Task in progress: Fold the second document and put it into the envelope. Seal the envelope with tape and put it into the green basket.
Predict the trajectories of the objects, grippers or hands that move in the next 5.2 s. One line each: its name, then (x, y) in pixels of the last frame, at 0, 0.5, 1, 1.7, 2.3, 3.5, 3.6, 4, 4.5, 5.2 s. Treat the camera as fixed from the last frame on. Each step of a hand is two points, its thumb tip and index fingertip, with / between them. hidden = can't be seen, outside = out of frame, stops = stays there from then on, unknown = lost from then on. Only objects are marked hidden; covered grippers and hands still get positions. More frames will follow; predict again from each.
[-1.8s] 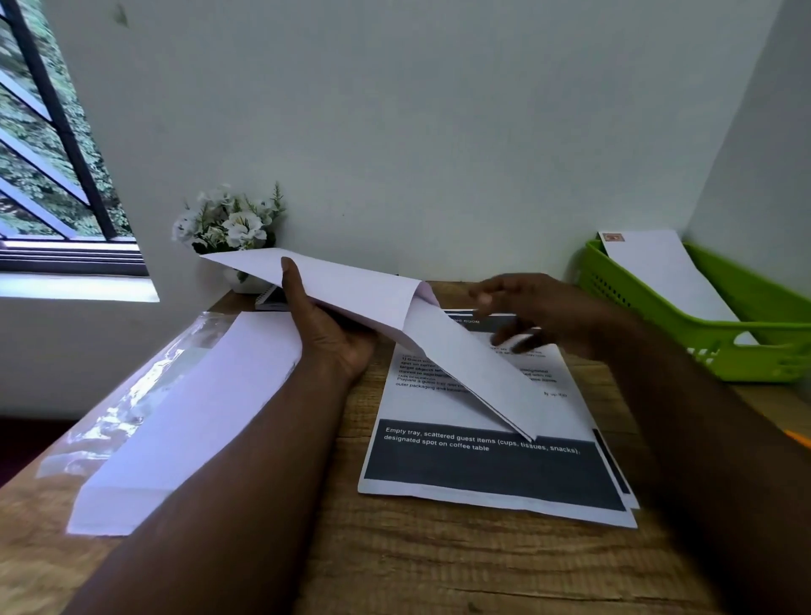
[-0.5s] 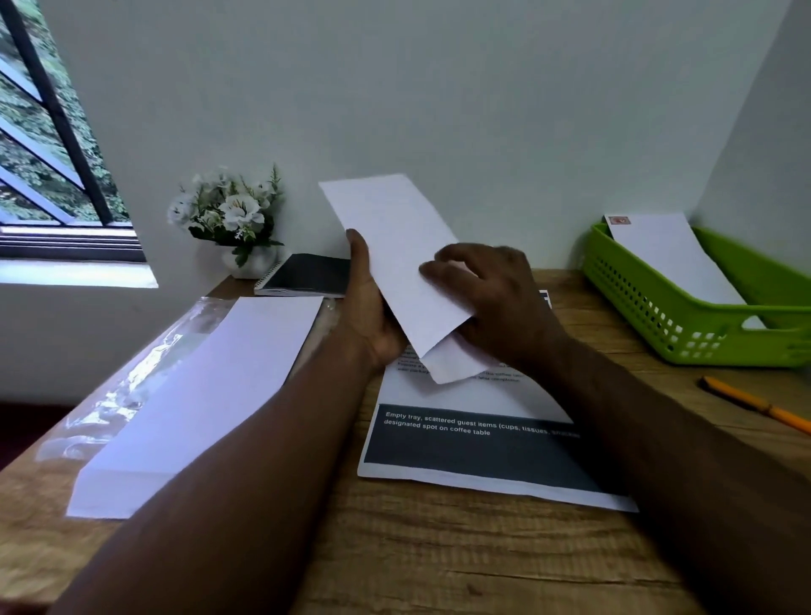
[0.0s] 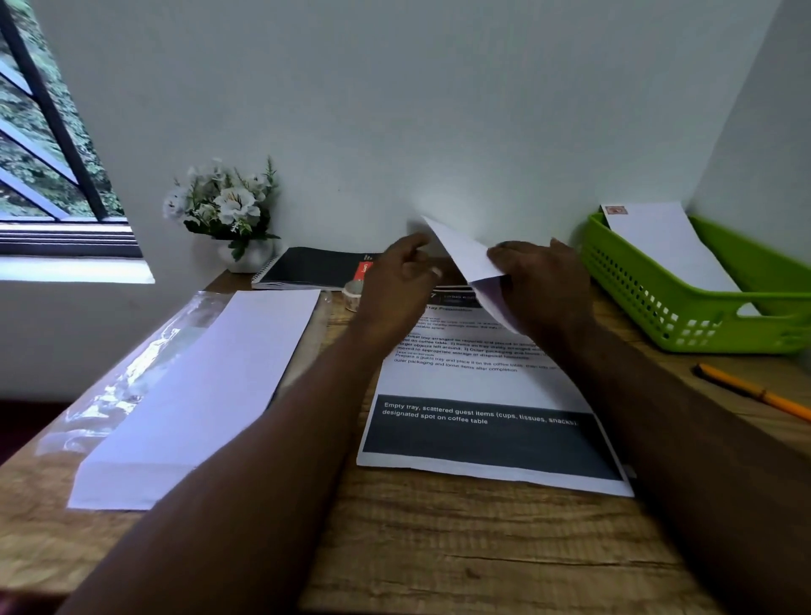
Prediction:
white envelope: (469, 260) (456, 275) (459, 293) (459, 304) (468, 301) (464, 323) (464, 343) stops
roll of stamp-patterned tape: (354, 295) (354, 295) (354, 295) (354, 295) (354, 295) (354, 295) (354, 295) (354, 295) (354, 295) (396, 288)
left hand: (435, 267)/(424, 229) (449, 321)/(453, 305) (446, 332)/(443, 331) (423, 348)/(422, 345) (474, 348)/(474, 343) (369, 299)/(359, 279) (370, 325)/(359, 299) (465, 322)/(463, 301) (474, 336)/(456, 305) (380, 286)/(379, 281)
right hand: (488, 270)/(499, 269) (452, 312)/(461, 310) (460, 352)/(451, 340) (482, 356)/(482, 348) (511, 361)/(506, 346) (536, 305)/(546, 257) (530, 328)/(531, 273) (470, 342)/(465, 313) (472, 354)/(463, 313) (472, 357)/(464, 313)

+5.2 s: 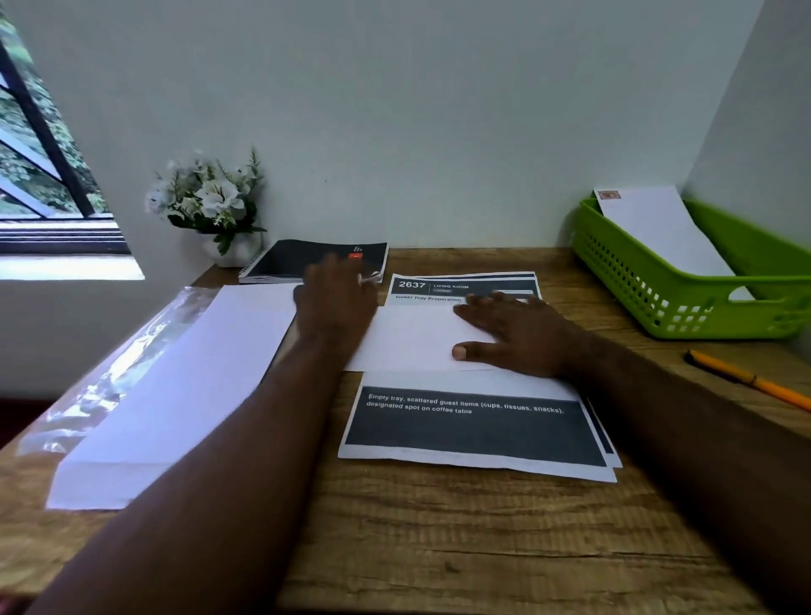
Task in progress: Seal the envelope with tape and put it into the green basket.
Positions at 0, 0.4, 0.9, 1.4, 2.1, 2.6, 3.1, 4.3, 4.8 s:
white envelope: (444, 337) (444, 337) (444, 337) (444, 337) (444, 337) (444, 337) (444, 337) (444, 337) (425, 337)
roll of stamp-patterned tape: (384, 278) (407, 274) (462, 285) (463, 280) (463, 279) (457, 275) (448, 279) (354, 287) (354, 287)
small stamp sticker: hidden hidden hidden hidden hidden hidden (467, 284) (531, 292) (531, 305)
left hand: (367, 278)/(366, 273) (423, 280)/(420, 280) (473, 303)/(466, 301) (466, 304)/(468, 294) (456, 309)/(465, 288) (451, 296)/(457, 273) (449, 286)/(451, 266) (488, 339)/(480, 316) (520, 317)/(515, 297)
right hand: (459, 348)/(453, 304) (462, 296)/(463, 276) (477, 283)/(472, 272) (477, 285)/(473, 267) (479, 270)/(482, 268) (468, 273)/(476, 255) (468, 276)/(470, 268) (533, 282)/(537, 286) (528, 295)/(530, 296)

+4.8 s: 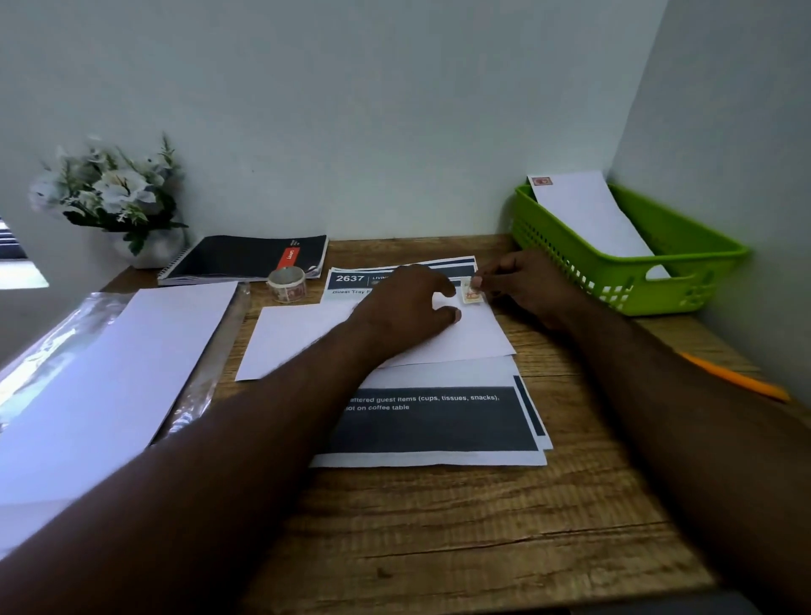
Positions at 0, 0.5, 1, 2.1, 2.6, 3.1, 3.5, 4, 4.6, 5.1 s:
white envelope: (361, 332) (361, 332) (361, 332) (361, 332) (361, 332) (361, 332) (361, 332) (361, 332) (390, 310) (406, 260)
small stamp sticker: (470, 293) (474, 296) (469, 300) (468, 298) (468, 298) (466, 298) (469, 298) (470, 300) (483, 248) (499, 187)
left hand: (457, 306)/(454, 286) (465, 309)/(473, 277) (461, 310)/(475, 288) (461, 309)/(476, 293) (461, 309)/(476, 294) (460, 312)/(475, 299) (461, 312)/(476, 297) (461, 308)/(438, 265) (424, 257)/(429, 240) (432, 192)/(433, 190)
right hand: (467, 283)/(469, 284) (471, 286)/(468, 280) (471, 289)/(468, 281) (467, 291)/(467, 289) (466, 294)/(476, 292) (459, 293)/(477, 288) (463, 278)/(484, 273) (472, 316)/(462, 279) (473, 265)/(488, 252) (558, 152)/(519, 170)

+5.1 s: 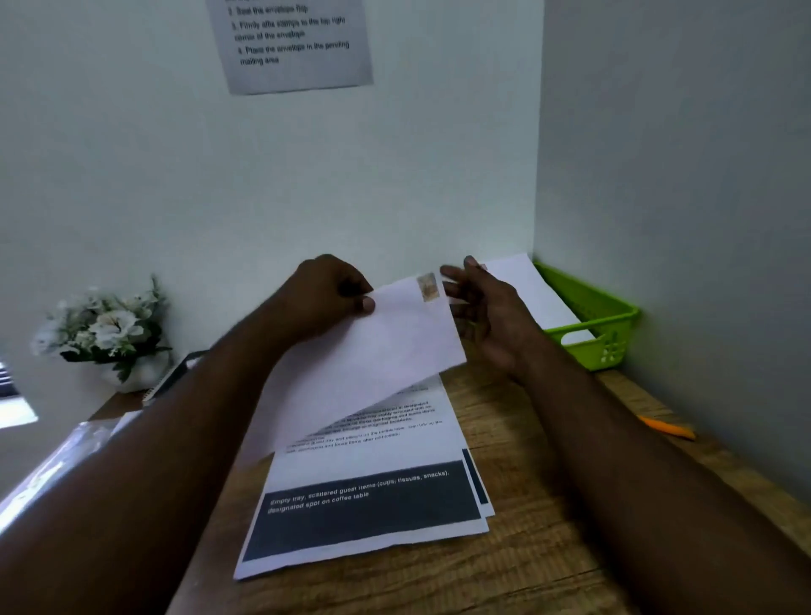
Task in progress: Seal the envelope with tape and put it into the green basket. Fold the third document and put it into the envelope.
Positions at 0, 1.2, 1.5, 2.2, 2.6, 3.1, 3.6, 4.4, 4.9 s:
white envelope: (357, 358) (528, 276) (529, 289) (523, 293) stops
small stamp sticker: (428, 287) (488, 234) (476, 269) stops
printed document numbered 2637: (361, 441) (361, 441) (361, 441) (361, 441) (356, 441) (334, 449) (356, 433) (366, 441) (358, 438)
right hand: (462, 260)/(439, 275) (554, 290)/(564, 272) (556, 295)/(562, 292) (439, 309)/(434, 298) (390, 386)/(387, 371) (397, 381)/(385, 322) (402, 385)/(394, 385) (392, 385)/(394, 376) (412, 371)/(414, 361)

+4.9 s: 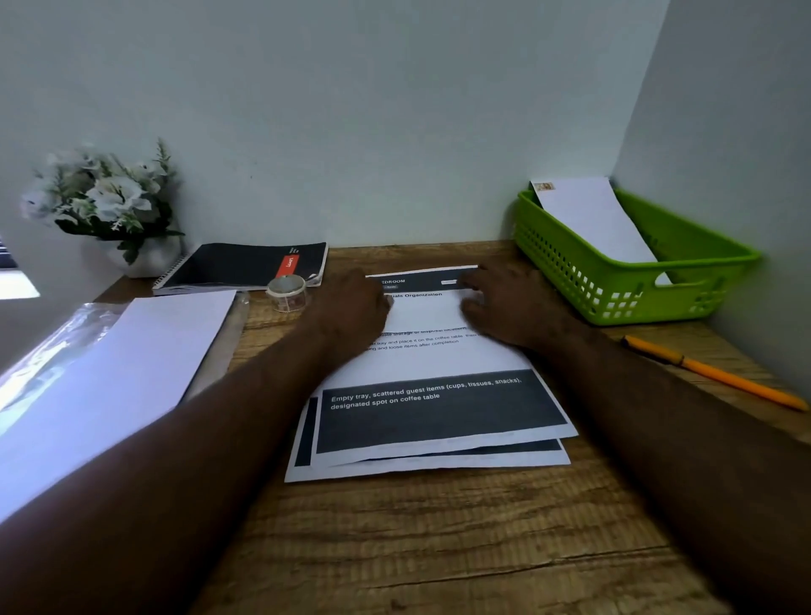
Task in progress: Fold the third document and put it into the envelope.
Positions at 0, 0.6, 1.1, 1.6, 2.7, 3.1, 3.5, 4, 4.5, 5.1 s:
printed document numbered 2637: (428, 361) (424, 366) (435, 316) (428, 340) (427, 340) (424, 345) (427, 328) (427, 309) (425, 320) (435, 313)
left hand: (386, 292)/(377, 297) (413, 305)/(402, 297) (397, 281)/(407, 279) (408, 309)/(420, 302) (399, 300)/(382, 296) (397, 296)/(387, 294) (386, 275)/(392, 256) (408, 294)/(416, 301) (414, 311)/(414, 287) (415, 311)/(424, 286)
right hand: (462, 295)/(461, 285) (435, 315)/(444, 303) (462, 292)/(452, 284) (443, 313)/(431, 309) (441, 308)/(429, 281) (442, 308)/(429, 283) (441, 294)/(442, 277) (445, 319)/(441, 314) (435, 308)/(412, 287) (499, 299)/(499, 290)

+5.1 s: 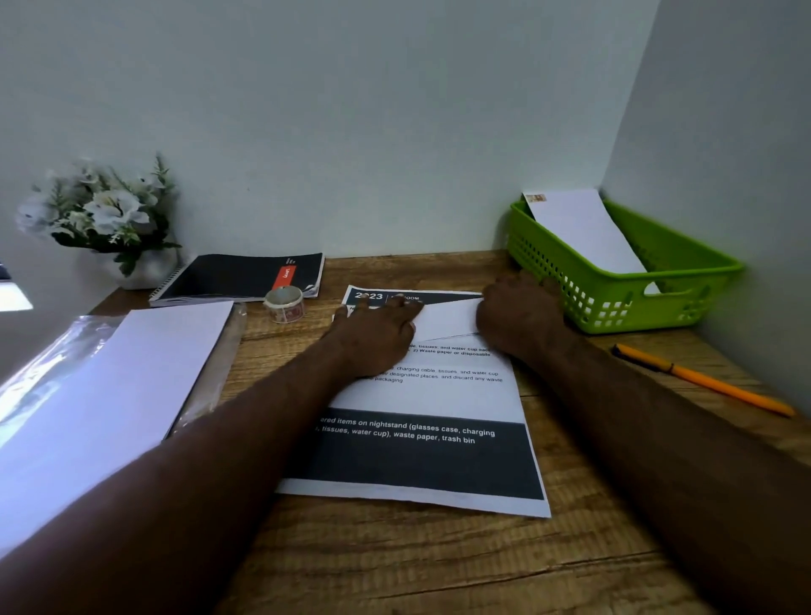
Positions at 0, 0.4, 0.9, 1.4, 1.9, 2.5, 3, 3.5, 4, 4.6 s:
printed document numbered 2637: (431, 322) (421, 323) (398, 325) (412, 297) (415, 325) (416, 321) (422, 318) (415, 319) (413, 325) (386, 331)
left hand: (411, 320)/(419, 296) (405, 316)/(407, 297) (365, 316)/(359, 308) (392, 272)/(392, 272) (410, 324)/(415, 305) (407, 319)/(390, 316) (408, 316)/(404, 287) (409, 319)/(404, 297) (413, 321)/(395, 291) (277, 334)/(257, 293)
right hand: (494, 308)/(493, 299) (430, 313)/(429, 308) (422, 319)/(425, 312) (437, 283)/(435, 265) (426, 320)/(415, 317) (463, 302)/(465, 293) (470, 299)/(477, 295) (422, 316)/(410, 283) (419, 319)/(423, 295) (402, 316)/(408, 276)

